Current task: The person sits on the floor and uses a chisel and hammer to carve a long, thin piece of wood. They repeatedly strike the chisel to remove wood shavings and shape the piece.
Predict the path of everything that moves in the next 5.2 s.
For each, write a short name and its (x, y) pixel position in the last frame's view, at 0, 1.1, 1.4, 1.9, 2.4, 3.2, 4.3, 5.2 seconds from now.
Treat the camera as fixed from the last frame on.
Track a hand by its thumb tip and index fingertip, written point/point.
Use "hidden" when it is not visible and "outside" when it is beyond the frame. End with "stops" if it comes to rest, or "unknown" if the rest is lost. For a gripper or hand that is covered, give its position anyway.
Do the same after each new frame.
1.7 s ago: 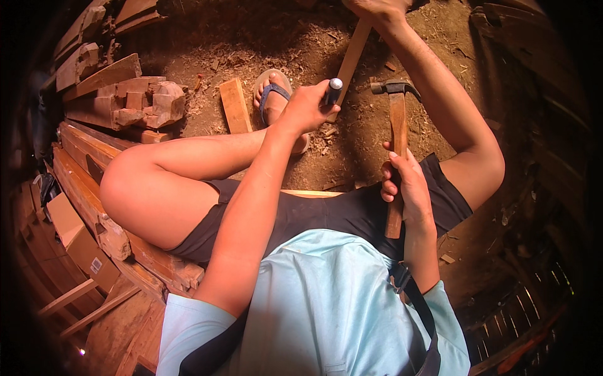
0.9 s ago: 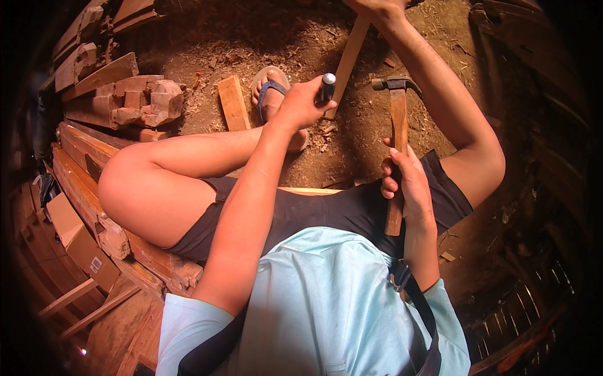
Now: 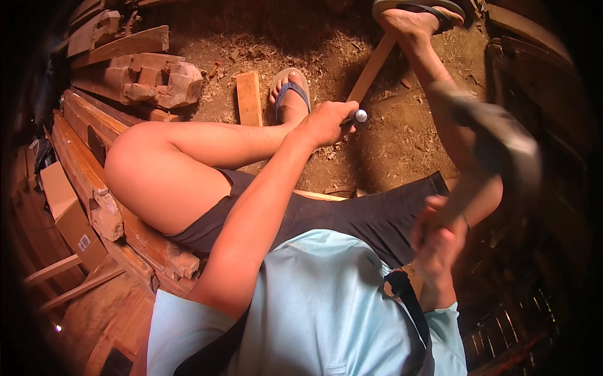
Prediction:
claw hammer with wooden handle: (476, 179) (436, 153) (437, 153) (388, 172) (443, 169) (434, 164) (424, 163) (401, 159)
chisel with dark handle and metal cap: (351, 118) (348, 110) (349, 112) (352, 121) (350, 123) (348, 103) (352, 114) (356, 121)
right hand: (431, 218)/(423, 196) (435, 189)/(414, 182) (435, 188)/(414, 182) (397, 211)/(396, 200) (426, 230)/(408, 209) (430, 202)/(415, 196) (423, 194)/(408, 191) (412, 196)/(400, 190)

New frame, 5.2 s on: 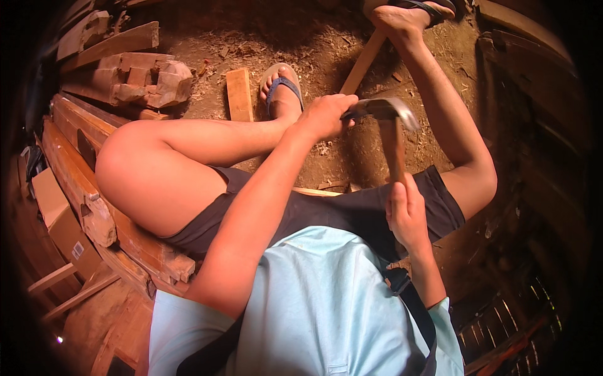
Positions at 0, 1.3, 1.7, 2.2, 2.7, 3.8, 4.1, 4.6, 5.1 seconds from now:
claw hammer with wooden handle: (395, 150) (431, 143) (410, 148) (414, 144) (415, 144) (402, 145) (502, 154) (498, 155) (428, 141)
chisel with dark handle and metal cap: (347, 115) (348, 112) (343, 110) (347, 115) (305, 84) (343, 102) (347, 103) stops
left hand: (352, 119)/(350, 108) (348, 119)/(348, 108) (343, 116)/(345, 106) (342, 121)/(344, 113) (319, 95)/(310, 86) (346, 113)/(344, 99) (349, 114)/(349, 97) stops
right hand: (408, 187)/(395, 181) (418, 187)/(413, 179) (400, 186)/(401, 178) (397, 192)/(401, 179) (404, 185)/(403, 173) (396, 178)/(395, 167) (475, 212)/(459, 173) (455, 199)/(435, 176) (418, 185)/(412, 172)

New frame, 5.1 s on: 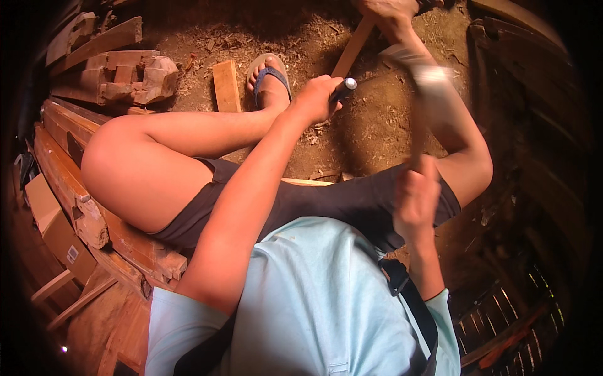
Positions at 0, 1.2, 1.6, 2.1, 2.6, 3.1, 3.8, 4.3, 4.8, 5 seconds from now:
claw hammer with wooden handle: (421, 127) (523, 176) (493, 159) (491, 152) (414, 131) (411, 130) (400, 131) (428, 141) (469, 148) (456, 134)
chisel with dark handle and metal cap: (341, 92) (340, 97) (341, 98) (332, 98) (328, 82) (324, 86) (322, 86) (338, 101) (331, 103) (331, 87)
left hand: (339, 103)/(339, 89) (337, 107)/(341, 93) (337, 108)/(341, 94) (330, 109)/(332, 94) (336, 97)/(327, 83) (332, 98)/(322, 85) (333, 99)/(322, 86) (337, 112)/(338, 97) (334, 111)/(331, 99) (339, 102)/(332, 89)
right hand: (412, 171)/(406, 159) (476, 210)/(452, 176) (467, 203)/(441, 177) (462, 209)/(435, 171) (409, 169)/(392, 166) (401, 164)/(385, 162) (392, 166)/(377, 164) (409, 208)/(399, 176) (439, 213)/(423, 180) (440, 200)/(416, 173)

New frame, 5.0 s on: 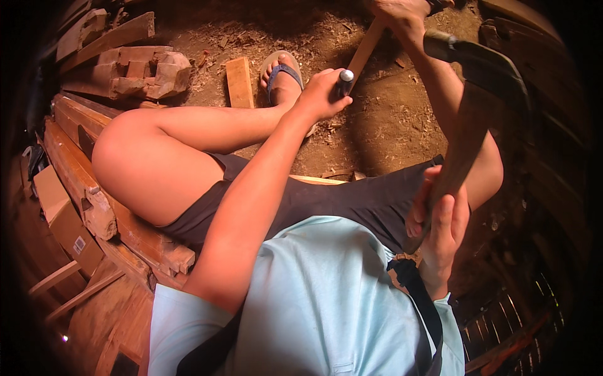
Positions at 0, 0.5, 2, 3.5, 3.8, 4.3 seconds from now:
claw hammer with wooden handle: (468, 132) (432, 125) (484, 155) (390, 138) (491, 151) (472, 151)
chisel with dark handle and metal cap: (343, 86) (343, 94) (352, 100) stops
left hand: (351, 100)/(344, 87) (347, 105)/(346, 88) (352, 109)/(351, 97) stops
right hand: (453, 198)/(428, 171) (427, 178)/(410, 163) (429, 203)/(416, 185) (398, 185)/(398, 179) (436, 202)/(426, 181) (432, 189)/(423, 170)

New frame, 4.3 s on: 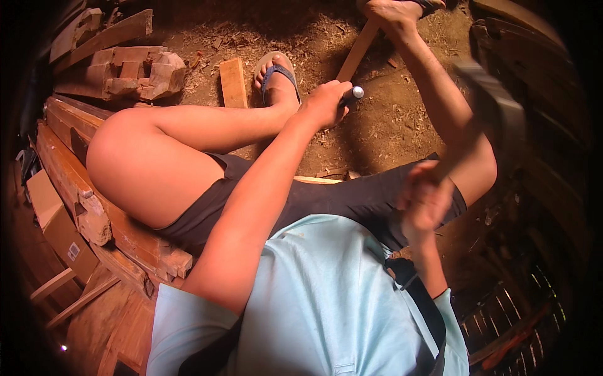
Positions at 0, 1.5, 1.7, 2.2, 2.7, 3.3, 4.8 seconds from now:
claw hammer with wooden handle: (466, 146) (482, 146) (438, 135) (437, 124) (412, 123) (422, 119) (472, 123)
chisel with dark handle and metal cap: (349, 98) (350, 75) (346, 83) (343, 90) (343, 91) (345, 93) (339, 95)
left hand: (346, 109)/(347, 95) (358, 94)/(350, 83) (350, 102)/(347, 85) (347, 104)/(341, 92) (345, 105)/(342, 90) (346, 105)/(341, 92) (342, 107)/(340, 94)
right hand: (429, 183)/(420, 166) (468, 181)/(450, 165) (432, 172)/(414, 168) (427, 160)/(414, 160) (404, 165)/(393, 165) (412, 164)/(401, 159) (438, 173)/(424, 158)

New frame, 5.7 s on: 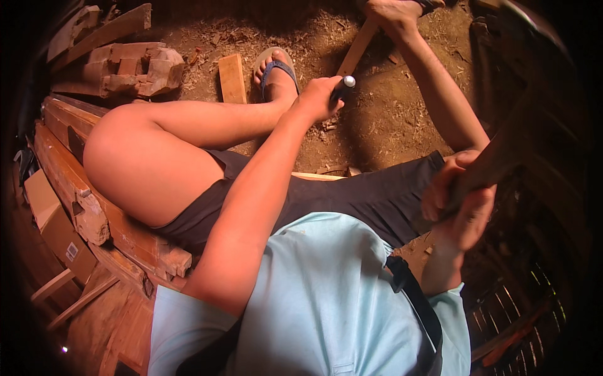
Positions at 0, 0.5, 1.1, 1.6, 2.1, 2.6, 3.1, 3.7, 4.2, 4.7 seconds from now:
claw hammer with wooden handle: (504, 141) (500, 141) (477, 146) (431, 125) (389, 134) (400, 117) (406, 127) (403, 132) (451, 116) (406, 127)
chisel with dark handle and metal cap: (342, 90) (340, 94) (336, 84) (340, 88) (341, 91) (352, 100) (348, 99) (341, 99) (347, 91) (347, 92)
right hand: (493, 193)/(457, 153) (470, 195)/(446, 157) (435, 188)/(429, 171) (407, 168)/(404, 158) (390, 170)/(393, 168) (408, 152)/(397, 159) (414, 170)/(399, 174) (427, 178)/(403, 178) (461, 164)/(424, 156) (407, 165)/(404, 165)

